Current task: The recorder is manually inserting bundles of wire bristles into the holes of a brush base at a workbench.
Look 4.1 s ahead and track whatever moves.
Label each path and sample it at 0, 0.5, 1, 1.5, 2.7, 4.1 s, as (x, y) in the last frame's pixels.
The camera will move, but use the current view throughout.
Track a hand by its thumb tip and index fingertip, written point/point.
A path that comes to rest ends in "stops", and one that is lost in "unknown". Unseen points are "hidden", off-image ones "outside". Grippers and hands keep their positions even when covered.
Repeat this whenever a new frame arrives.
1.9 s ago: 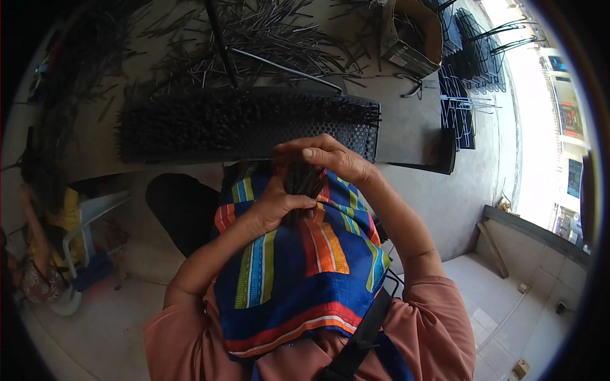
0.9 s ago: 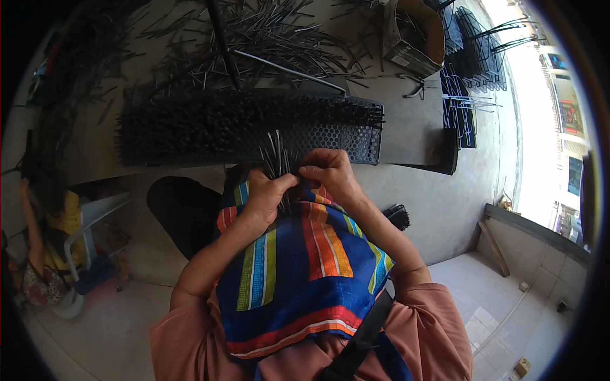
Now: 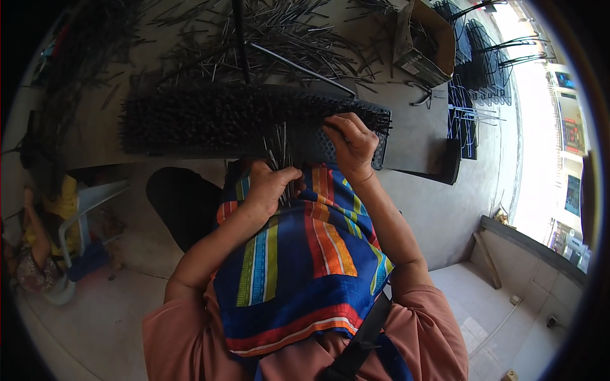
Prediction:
right hand: (328, 126)/(330, 119) (322, 125)/(323, 118) (306, 162)/(307, 159) (342, 132)/(340, 130) (345, 132)/(344, 126) (335, 129)/(336, 123)

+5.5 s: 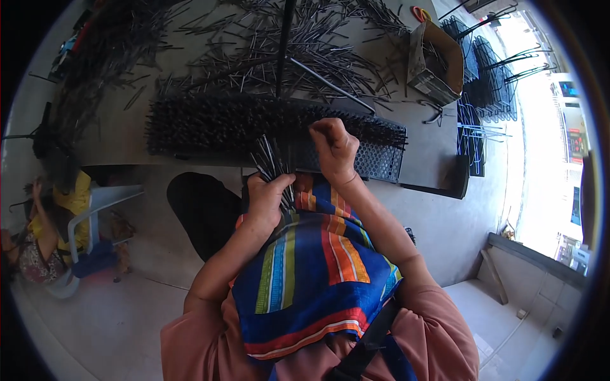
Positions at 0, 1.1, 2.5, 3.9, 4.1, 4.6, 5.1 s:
bundle of thin dark wire bristles: (274, 171) (279, 173) (290, 175) (284, 172) (284, 170) (292, 174) (292, 179)
left hand: (292, 176)/(292, 172) (294, 179)/(292, 170) (304, 184)/(304, 170) (303, 171)/(303, 165) (303, 170)/(303, 164) (309, 179)/(311, 167) (307, 185)/(307, 175)
right hand: (316, 130)/(318, 126) (323, 136)/(321, 130) (307, 164)/(308, 163) (321, 136)/(322, 129) (315, 136)/(316, 131) (315, 157)/(316, 158) (346, 138)/(346, 135)

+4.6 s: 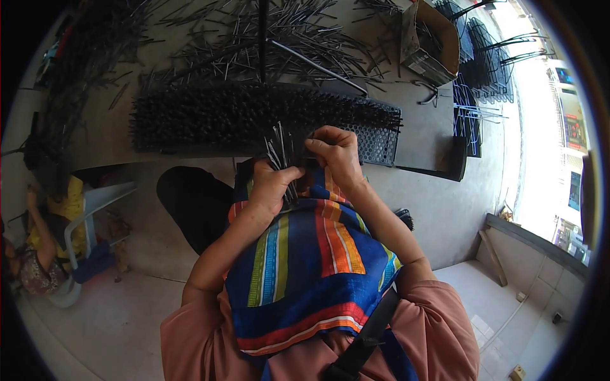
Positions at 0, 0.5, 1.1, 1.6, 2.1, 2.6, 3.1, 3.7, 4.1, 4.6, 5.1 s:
bundle of thin dark wire bristles: (283, 164) (283, 168) (284, 168) (284, 160) (277, 164) (283, 162) (287, 161) (258, 167) (257, 168) (260, 163) (264, 160)
left hand: (301, 168)/(302, 155) (299, 175)/(298, 163) (299, 177)/(301, 172) (301, 166)/(302, 159) (296, 171)/(295, 159) (299, 169)/(299, 159) (301, 169)/(303, 158) (276, 172)/(275, 163) (273, 174)/(272, 165) (279, 170)/(279, 158) (276, 165)/(278, 156)
right hand: (305, 145)/(307, 146) (337, 124)/(338, 121) (328, 126)/(329, 119) (328, 138)/(331, 125) (308, 135)/(302, 128) (330, 127)/(331, 121) (308, 153)/(307, 151) (299, 125)/(297, 120) (289, 125)/(287, 119) (290, 135)/(290, 130) (300, 122)/(298, 115)

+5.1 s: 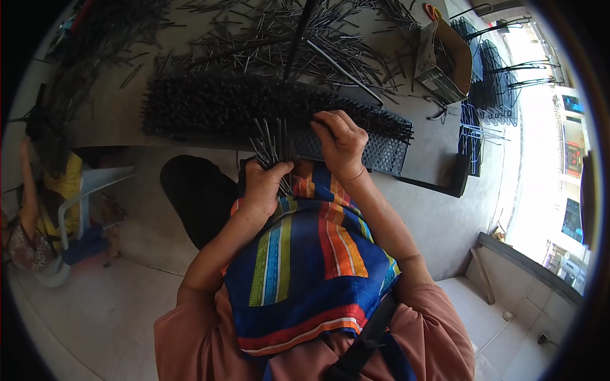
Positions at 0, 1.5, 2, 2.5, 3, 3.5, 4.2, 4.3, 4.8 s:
bundle of thin dark wire bristles: (276, 157) (293, 167) (291, 175) (299, 184) (287, 169) (286, 165) (291, 162) stops
left hand: (287, 164)/(291, 155) (306, 171)/(309, 162) (306, 178)/(309, 171) (312, 194)/(315, 189) (302, 175)/(304, 169) (303, 171)/(304, 163) (305, 168)/(306, 158) (307, 168)/(308, 157) (310, 169)/(312, 162)
right hand: (318, 123)/(318, 117) (310, 164)/(310, 162) (339, 131)/(342, 128) (335, 128)/(337, 123) (331, 128)/(333, 122) (320, 129)/(319, 121) (343, 129)/(345, 126) (341, 129)/(342, 124) (335, 131)/(336, 125)

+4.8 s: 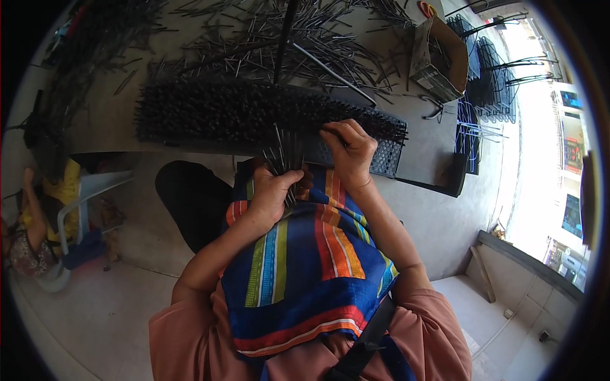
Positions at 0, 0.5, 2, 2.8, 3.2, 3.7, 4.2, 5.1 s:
bundle of thin dark wire bristles: (286, 166) (285, 164) (285, 182) (287, 164) (288, 162) (293, 166) (293, 170) (301, 170)
left hand: (302, 172)/(304, 165) (300, 165)/(303, 164) (301, 187)/(303, 182) (303, 166)/(304, 161) (305, 167)/(308, 160) (308, 172)/(311, 167) (310, 175)/(314, 167) (316, 175)/(319, 167)
right hand: (326, 133)/(327, 127) (325, 135)/(327, 127) (330, 134)/(332, 129) (328, 134)/(324, 124) (323, 154)/(321, 140) (349, 128)/(354, 125) (337, 133)/(340, 128) (356, 143)/(356, 144)

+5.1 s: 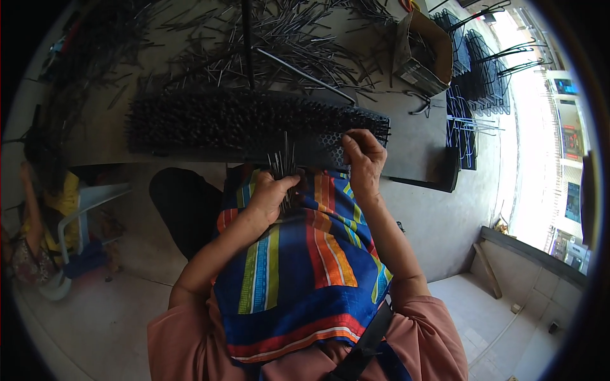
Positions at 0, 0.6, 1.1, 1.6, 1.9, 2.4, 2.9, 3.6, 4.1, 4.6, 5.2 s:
bundle of thin dark wire bristles: (284, 173) (281, 179) (291, 177) (293, 181) (293, 178) (289, 182) (291, 184) (284, 178) (286, 179) (287, 184) (277, 177)
left hand: (299, 177)/(302, 169) (300, 176)/(301, 172) (308, 181)/(311, 172) (309, 184)/(312, 175) (309, 182)/(312, 172) (301, 187)/(303, 178) (304, 191)/(305, 185) (299, 180)/(301, 178) (300, 179)/(302, 175) (304, 186)/(306, 176) (290, 176)/(294, 171)
right hand: (336, 143)/(336, 143) (320, 134)/(323, 127) (310, 171)/(311, 173) (314, 165)/(316, 170) (320, 158)/(320, 161) (352, 137)/(350, 133) (340, 138)/(340, 132) (338, 137)/(336, 125) (323, 165)/(324, 153) (314, 158)/(313, 158) (326, 148)/(328, 142)

